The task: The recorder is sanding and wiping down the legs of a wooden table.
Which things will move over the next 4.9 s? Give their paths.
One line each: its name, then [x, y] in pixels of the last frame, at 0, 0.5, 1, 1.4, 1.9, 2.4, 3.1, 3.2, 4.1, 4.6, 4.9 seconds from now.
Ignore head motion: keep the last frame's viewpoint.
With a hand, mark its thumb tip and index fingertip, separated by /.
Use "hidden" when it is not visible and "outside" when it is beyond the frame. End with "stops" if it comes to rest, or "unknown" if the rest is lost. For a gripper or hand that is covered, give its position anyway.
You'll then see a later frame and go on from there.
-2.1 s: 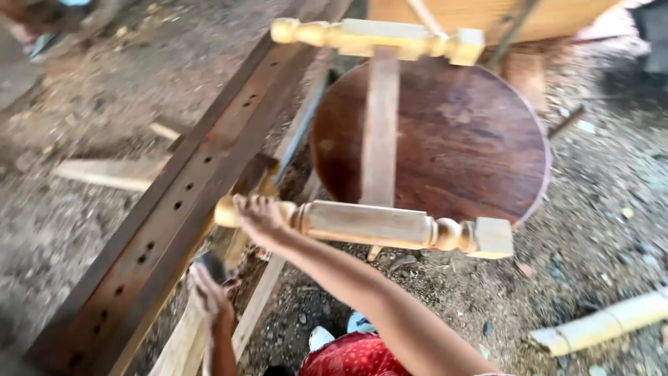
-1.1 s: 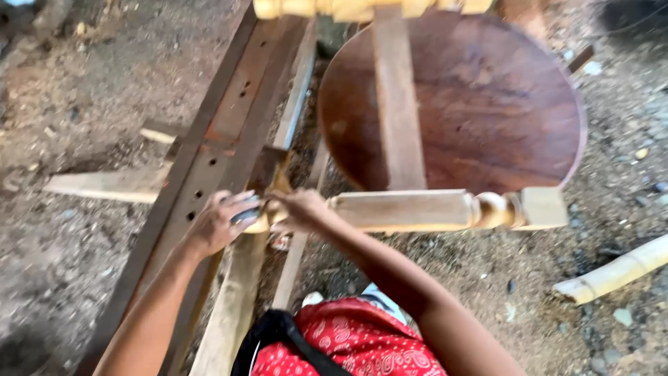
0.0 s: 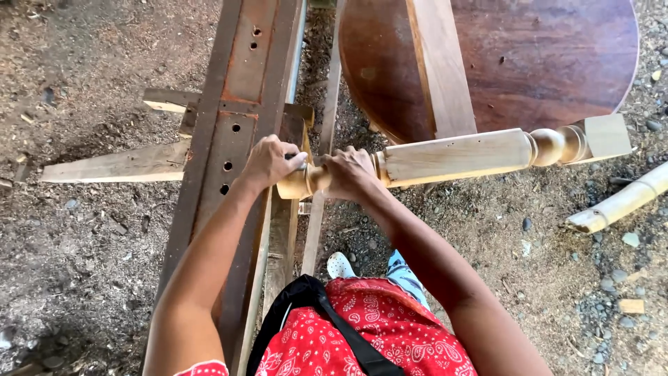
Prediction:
grey sanding sponge: [296, 162] [288, 162] [298, 171] [297, 151] [313, 146] [310, 155] [300, 148] [305, 145] [305, 155] [306, 156] [281, 149]
left hand: [306, 156]/[300, 159] [310, 165]/[303, 166] [310, 167]/[299, 171] [308, 151]/[305, 152] [319, 146]/[315, 147] [323, 151]/[318, 153] [311, 151]/[307, 151] [313, 148]/[307, 149] [310, 151]/[303, 157] [309, 145]/[298, 153] [286, 147]/[283, 154]
right hand: [327, 189]/[327, 166] [327, 183]/[328, 162] [328, 179]/[330, 160] [330, 181]/[331, 158] [329, 178]/[332, 157] [328, 178]/[331, 160] [331, 180]/[332, 159] [330, 181]/[333, 160] [328, 177]/[333, 156] [332, 178]/[336, 156] [354, 174]/[340, 146]

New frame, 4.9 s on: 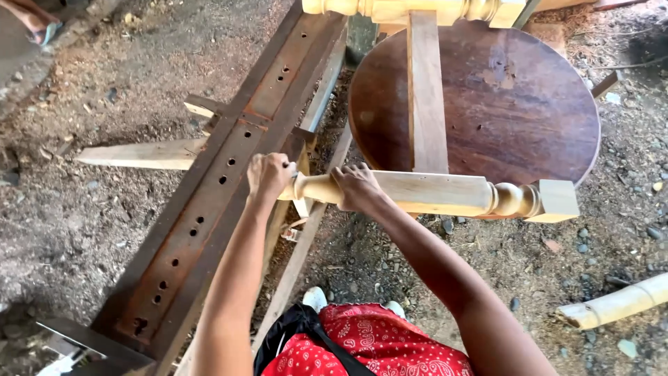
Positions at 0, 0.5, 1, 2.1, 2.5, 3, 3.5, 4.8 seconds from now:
grey sanding sponge: [287, 166] [305, 203] [348, 171] [347, 180] stops
left hand: [291, 165]/[288, 171] [307, 192]/[309, 192] [360, 172]/[346, 163] [351, 177]/[344, 172] [350, 187]/[347, 183] [345, 170]/[340, 172] [348, 173]/[344, 176] [348, 175]/[347, 177]
right hand: [345, 202]/[339, 175] [380, 175]/[378, 167] [413, 214]/[407, 168] [403, 217]/[411, 170] [405, 215]/[414, 171] [402, 214]/[412, 169] [407, 216]/[415, 171] [407, 220]/[417, 175]

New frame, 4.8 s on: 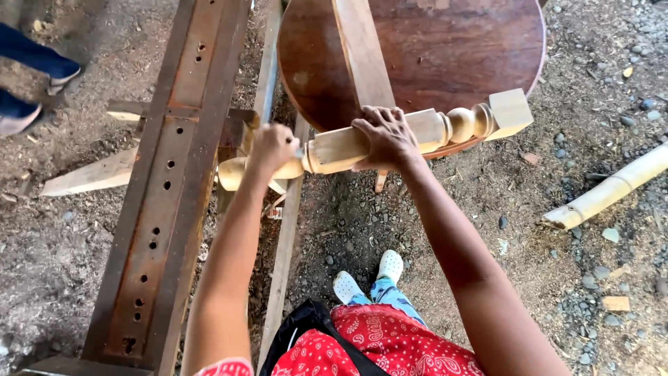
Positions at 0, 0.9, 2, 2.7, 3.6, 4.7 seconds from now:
grey sanding sponge: [293, 146] [301, 139] [305, 139] [307, 146] [310, 148] [296, 149]
left hand: [292, 143]/[292, 145] [303, 132]/[297, 135] [309, 133]/[305, 135] [309, 142]/[303, 139] [311, 139]/[312, 132] [303, 152]/[293, 144]
right hand: [355, 168]/[352, 121] [357, 169]/[351, 122] [359, 172]/[358, 122] [361, 172]/[356, 124] [361, 172]/[357, 124] [372, 169]/[366, 125]

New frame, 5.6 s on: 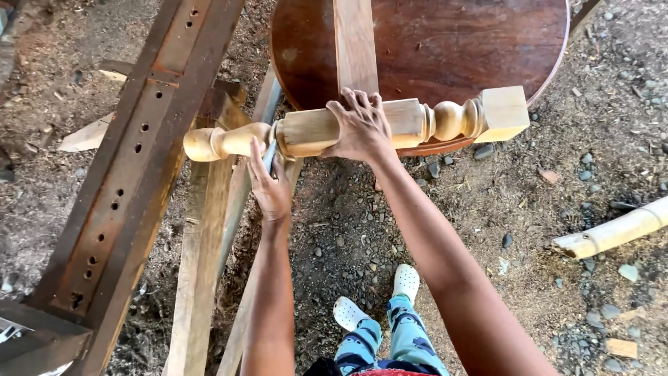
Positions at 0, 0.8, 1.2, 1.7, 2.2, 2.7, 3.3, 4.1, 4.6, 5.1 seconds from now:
grey sanding sponge: [269, 157] [273, 145] [274, 150] [271, 141] [271, 153] [275, 167] [280, 184] [274, 154] hidden hidden
left hand: [276, 157]/[253, 135] [275, 152]/[261, 131] [274, 154]/[268, 140] [271, 148]/[267, 139] [272, 154]/[268, 145] [265, 113]/[265, 113] [287, 179]/[282, 173] [285, 156]/[275, 145] [301, 155]/[294, 150] [284, 150]/[282, 147]
right hand: [320, 158]/[329, 105] [324, 156]/[327, 104] [323, 156]/[325, 104] [319, 156]/[325, 105] [321, 154]/[325, 103] [321, 153]/[325, 104] [323, 149]/[327, 102] [325, 152]/[332, 105] [330, 150]/[334, 108] [333, 151]/[335, 106]

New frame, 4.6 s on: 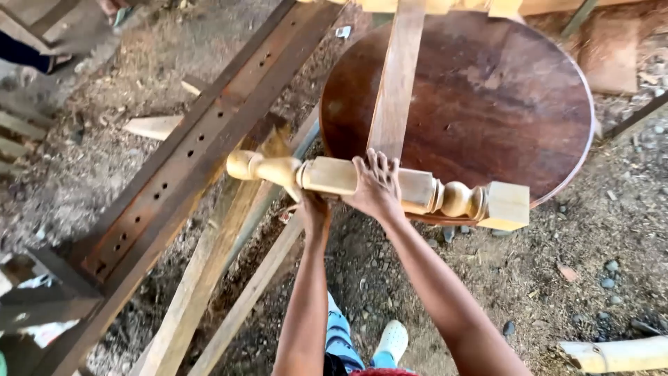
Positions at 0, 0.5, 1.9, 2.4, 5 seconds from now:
left hand: [317, 192]/[312, 185] [303, 183]/[303, 180] [299, 174]/[294, 157] [304, 174]/[301, 167] [462, 189]/[456, 167]
right hand: [343, 195]/[357, 160] [346, 196]/[359, 158] [340, 191]/[356, 153] [345, 193]/[359, 155] [497, 158]/[496, 165]

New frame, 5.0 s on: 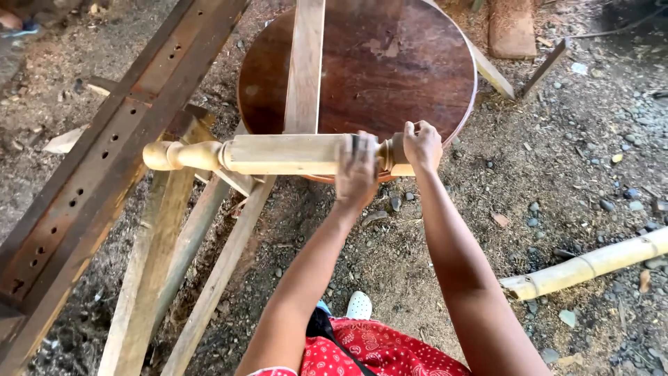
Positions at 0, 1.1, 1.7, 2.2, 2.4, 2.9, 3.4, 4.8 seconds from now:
grey sanding sponge: [360, 146] [240, 164] [195, 198] [183, 212] [168, 218] [171, 216] hidden [258, 299]
green cloth: outside outside outside outside outside outside [237, 257] [208, 299]
left hand: [377, 155]/[370, 135] [255, 172]/[249, 147] [188, 195]/[193, 191] outside outside [33, 276]/outside [240, 238]/[235, 234] [198, 303]/[201, 309]
right hand: [408, 123]/[410, 130] [325, 139]/[325, 121] [192, 190]/[200, 177] [174, 200]/[179, 196] [158, 210]/[176, 199] [162, 195]/[160, 185] [182, 189]/[166, 200] [247, 276]/[250, 277]

